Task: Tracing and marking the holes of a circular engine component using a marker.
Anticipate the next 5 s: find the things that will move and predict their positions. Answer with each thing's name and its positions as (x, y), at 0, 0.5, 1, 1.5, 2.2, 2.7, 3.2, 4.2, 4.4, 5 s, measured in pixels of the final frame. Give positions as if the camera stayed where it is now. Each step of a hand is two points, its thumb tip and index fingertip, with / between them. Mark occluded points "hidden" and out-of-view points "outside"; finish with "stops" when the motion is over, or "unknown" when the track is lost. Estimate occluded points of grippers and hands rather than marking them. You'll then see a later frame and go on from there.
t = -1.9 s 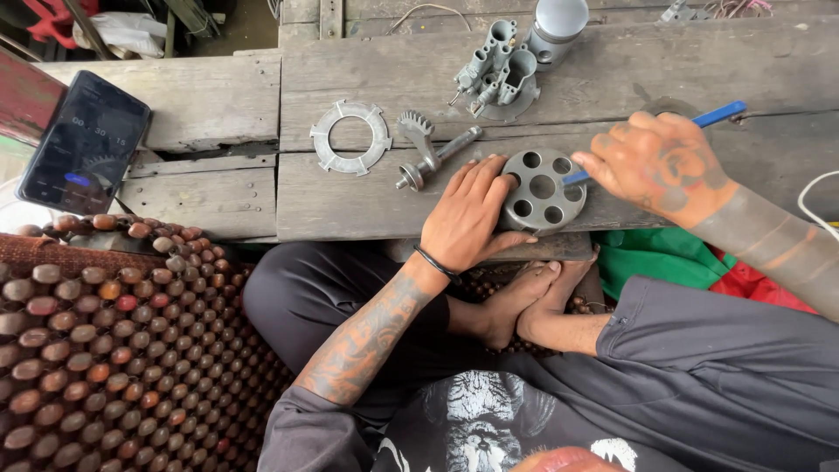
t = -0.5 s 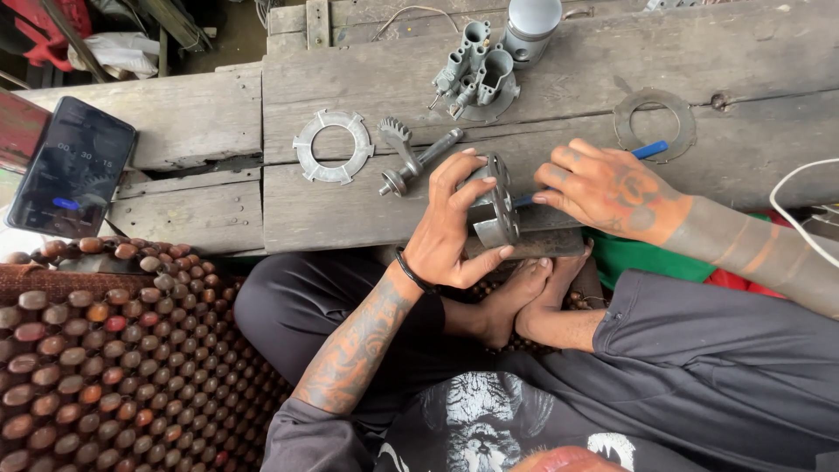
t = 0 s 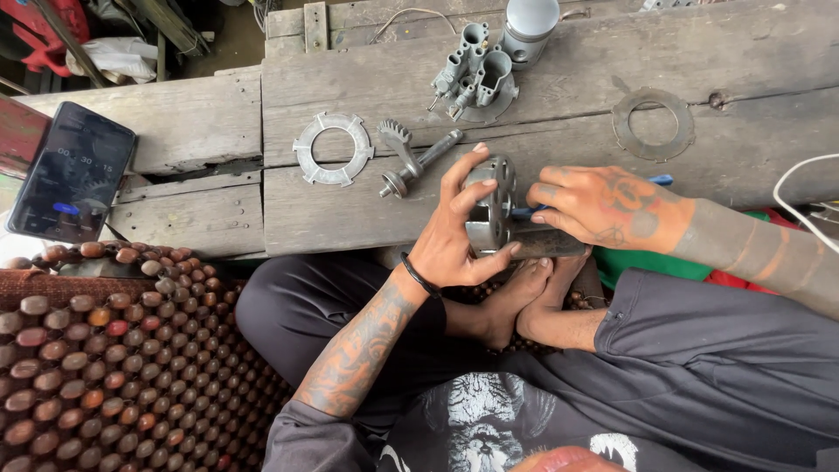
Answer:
round metal clutch housing with holes: (490, 206) (507, 214) (503, 212) (500, 203) (490, 195) (486, 192) (492, 190) (485, 184) stops
blue-handled small brush: (590, 197) (582, 192) (589, 229) (597, 222) (594, 168) (599, 170) (588, 200) (599, 145) (568, 156) (591, 143)
left hand: (521, 245)/(497, 183) (517, 257)/(525, 204) (510, 255)/(515, 192) (507, 237)/(506, 181) (507, 230)/(485, 166) (508, 230)/(481, 160) (507, 226)/(488, 159) (485, 204)/(464, 133) stops
right hand: (541, 218)/(539, 208) (546, 213)/(540, 208) (548, 232)/(543, 236) (551, 215)/(548, 232) (543, 197)/(540, 182) (557, 190)/(545, 195) (545, 215)/(544, 212) (556, 172)/(556, 157) (532, 186)/(523, 173) (550, 160)/(557, 145)

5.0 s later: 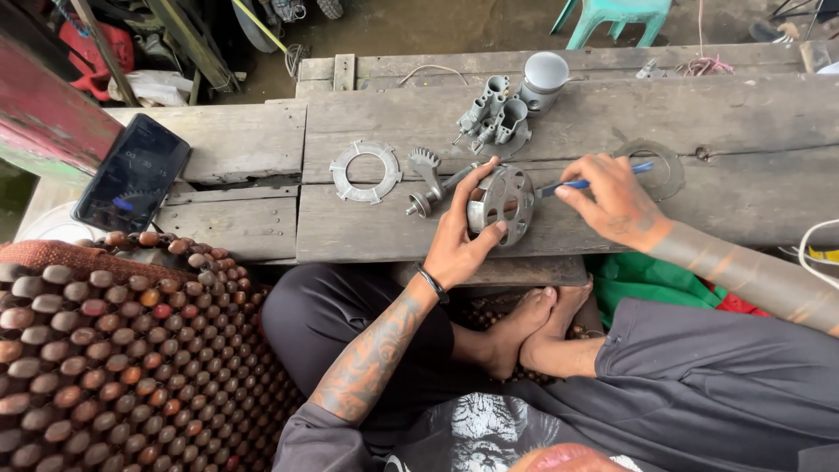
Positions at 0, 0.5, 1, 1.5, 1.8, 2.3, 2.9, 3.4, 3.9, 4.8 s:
blue-handled small brush: (595, 180) (604, 176) (590, 179) (569, 189) (579, 185) (573, 186) (553, 199) (563, 184) (574, 154) (573, 183)
left hand: (501, 220)/(491, 161) (497, 213)/(498, 163) (496, 215)/(501, 167) (490, 213)/(498, 164) (486, 209)/(495, 162) (485, 211)/(493, 164) (484, 211)/(495, 164) (486, 210)/(498, 162) (474, 205)/(496, 163) (499, 222)/(493, 169)
right hand: (559, 193)/(565, 181) (573, 180)/(585, 176) (552, 194)/(571, 186) (533, 211)/(552, 203) (541, 202)/(560, 198) (530, 205)/(552, 202) (518, 228)/(535, 218) (517, 206)/(540, 202) (525, 176)/(548, 168) (534, 207)/(555, 196)

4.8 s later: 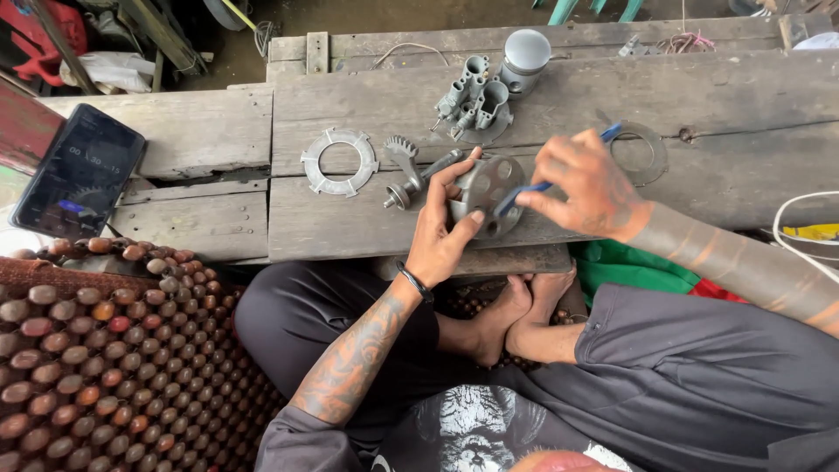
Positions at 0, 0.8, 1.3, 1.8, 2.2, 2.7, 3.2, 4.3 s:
blue-handled small brush: (558, 172) (565, 167) (568, 179) (566, 175) (557, 179) (546, 193) (574, 162) (566, 169)
right hand: (518, 198)/(540, 186) (529, 190)/(551, 176) (529, 208)/(554, 195) (523, 199)/(551, 191) (513, 203)/(541, 197) (512, 220)/(533, 211) (538, 180)/(559, 166) (532, 187)/(555, 174)

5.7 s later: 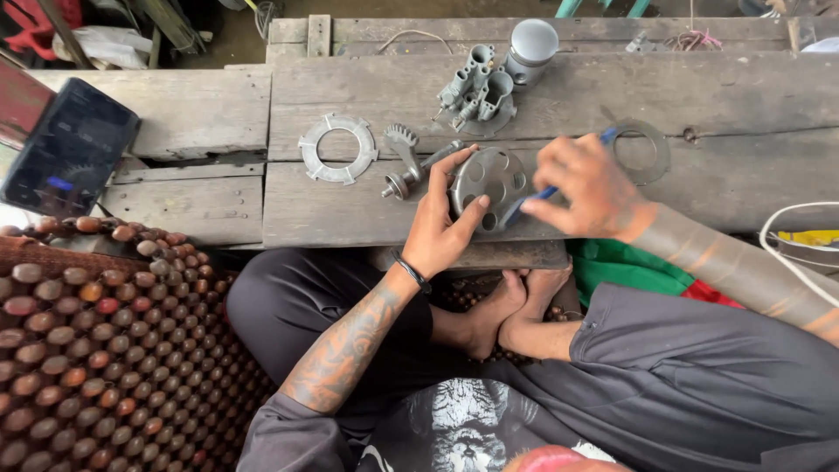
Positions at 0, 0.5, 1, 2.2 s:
blue-handled small brush: (558, 178) (584, 154) (579, 157) (547, 190)
right hand: (518, 208)/(546, 189) (547, 166)/(574, 161) (534, 170)/(561, 165) (516, 216)/(530, 207)

